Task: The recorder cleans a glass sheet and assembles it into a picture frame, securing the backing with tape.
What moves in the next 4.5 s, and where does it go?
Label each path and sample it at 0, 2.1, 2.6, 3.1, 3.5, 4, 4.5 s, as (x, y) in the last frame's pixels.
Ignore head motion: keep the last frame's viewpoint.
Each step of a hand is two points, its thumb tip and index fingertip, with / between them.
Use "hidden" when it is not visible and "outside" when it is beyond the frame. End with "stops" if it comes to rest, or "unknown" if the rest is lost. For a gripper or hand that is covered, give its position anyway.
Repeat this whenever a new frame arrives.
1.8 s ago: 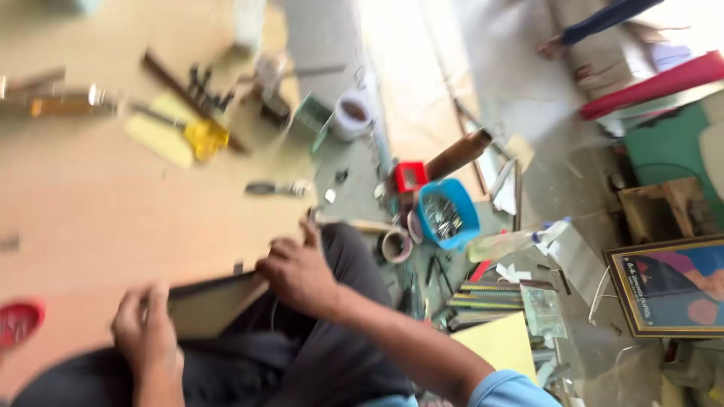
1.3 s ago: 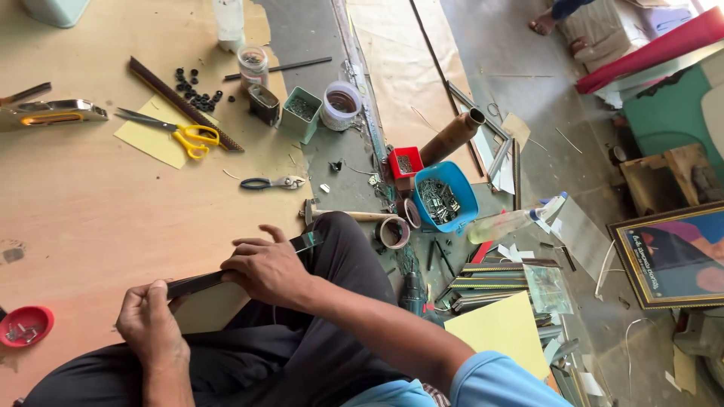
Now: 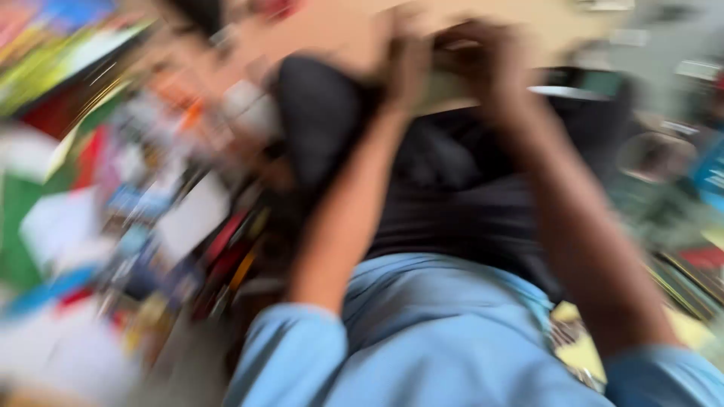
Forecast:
small dark picture frame: (447, 68) (485, 57) (509, 47) (524, 46) (488, 50) (520, 58) (488, 55)
black tape roll: (579, 84) hidden (561, 52) (561, 20) (510, 32) (489, 33) (500, 35)
right hand: (453, 59)/(441, 44) (559, 52)/(554, 33) (543, 79)/(568, 37) (577, 16)/(587, 21) (521, 31)/(525, 26) (581, 89)/(612, 69) (521, 46)/(539, 38)

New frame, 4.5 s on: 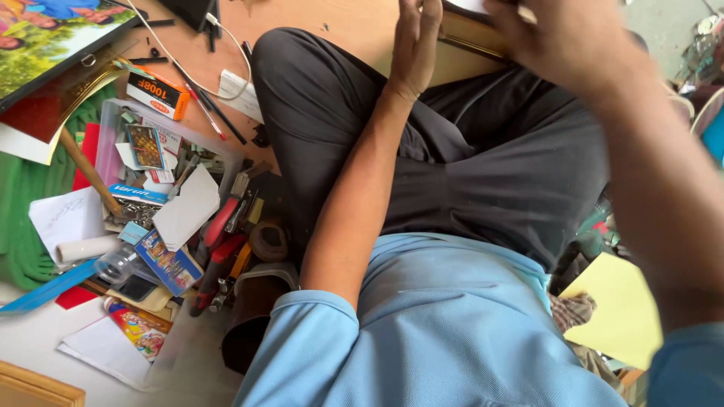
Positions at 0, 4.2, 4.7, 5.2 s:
small dark picture frame: (473, 32) (471, 21) (425, 16) outside
black tape roll: (481, 7) hidden hidden (562, 9)
left hand: outside (458, 34)/outside (493, 41)/(521, 12) (487, 26)/outside

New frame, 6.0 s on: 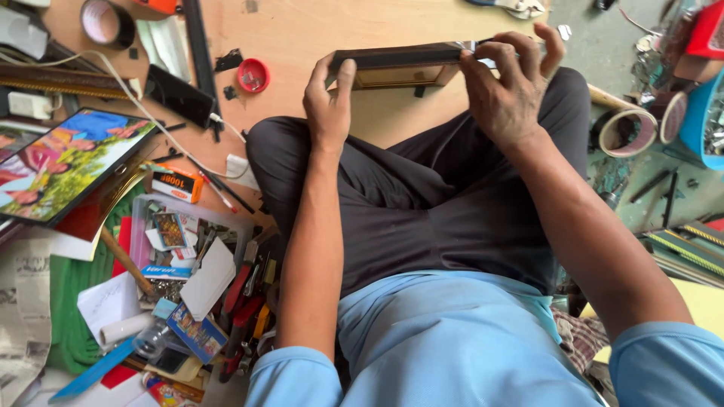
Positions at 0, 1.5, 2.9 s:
small dark picture frame: (403, 66) (394, 83) (379, 87)
black tape roll: (493, 57) (526, 64) (483, 70)
left hand: (348, 62)/(330, 48) (349, 66)/(352, 78) (347, 64)/(357, 63)
right hand: (475, 65)/(467, 57) (430, 82)/(439, 71) (391, 80)/(387, 71)

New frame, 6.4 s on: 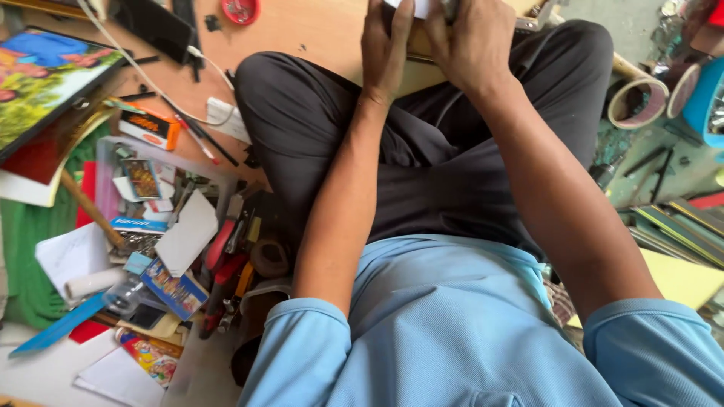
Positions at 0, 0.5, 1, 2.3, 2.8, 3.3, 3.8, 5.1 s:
small dark picture frame: (428, 41) (463, 39) (434, 38) (437, 30) (443, 30) (444, 30) (438, 25) (431, 12)
left hand: (403, 8)/outside outside/(410, 5) (398, 10)/outside outside (406, 1)/outside (433, 12)/outside outside (419, 21)/outside
right hand: (440, 11)/(451, 0) (529, 56)/(569, 3) unknown

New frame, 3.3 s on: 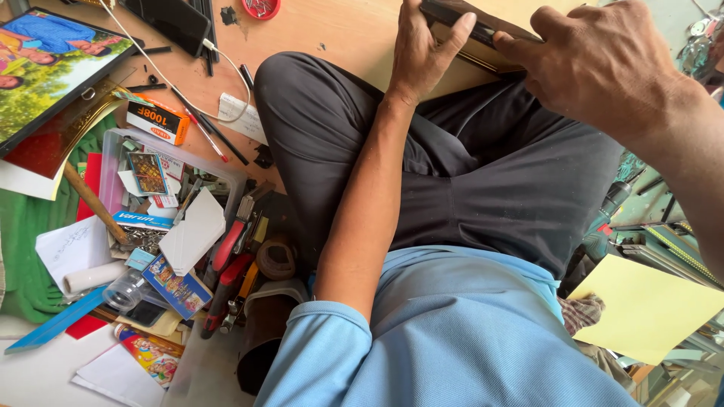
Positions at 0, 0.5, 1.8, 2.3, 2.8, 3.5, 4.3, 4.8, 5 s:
small dark picture frame: (481, 40) (475, 35) (470, 20) (469, 17) (473, 12) (482, 10) (459, 7) (467, 7) (467, 8)
black tape roll: hidden hidden hidden hidden (588, 17) (595, 26) (593, 29) (579, 29) (574, 32)
left hand: (469, 20)/outside outside (453, 28)/outside (436, 24)/outside (437, 25)/outside (436, 22)/outside (505, 54)/(551, 7) (521, 58)/(570, 6) (531, 54)/(578, 16)
right hand: (526, 70)/(501, 38) (522, 61)/(501, 34) (489, 20)/(475, 3) (526, 28)/(518, 7) (564, 23)/(572, 9) (567, 32)/(572, 22) (561, 26)/(567, 22) (554, 39)/(580, 13) (557, 40)/(579, 18)

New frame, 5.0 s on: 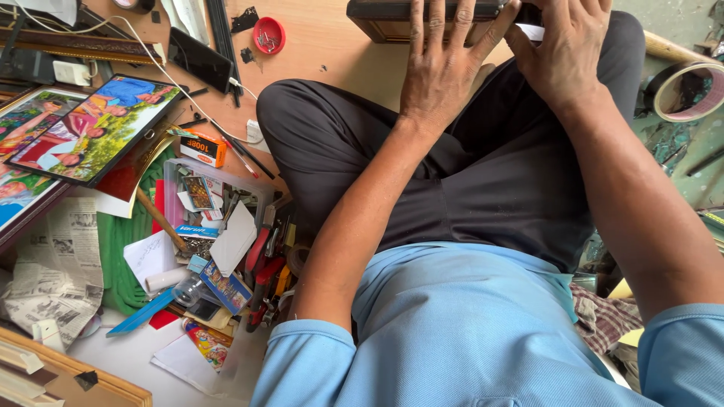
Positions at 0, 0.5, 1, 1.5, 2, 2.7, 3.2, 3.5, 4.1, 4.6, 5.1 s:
small dark picture frame: (421, 20) (415, 20) (425, 22) (423, 22) (412, 30) (413, 30) (409, 32) (406, 31) (395, 30) (389, 31) (384, 34)
black tape roll: (532, 23) (539, 18) (532, 17) (528, 19) (534, 20) (542, 3) (538, 34) (539, 30) (518, 29) (511, 33) (506, 34)
left hand: (500, 49)/(515, 12) (499, 52)/outside (406, 52)/outside (350, 17)/(356, 5) (359, 9)/(363, 23) (359, 5)/(361, 31) (358, 7)/(362, 31) (358, 5)/(364, 26) (359, 5)/(365, 27) (356, 6)/(373, 13) (353, 10)/(376, 7)
right hand: (519, 33)/(531, 9) (516, 28)/(512, 13) (520, 33)/(501, 14) (508, 36)/(495, 19) (478, 31)/(470, 23) (472, 41)/(478, 25) (445, 35)/(444, 25) (443, 38)/(446, 24) (403, 29)/(410, 19) (394, 31)/(400, 18) (385, 31)/(387, 16)

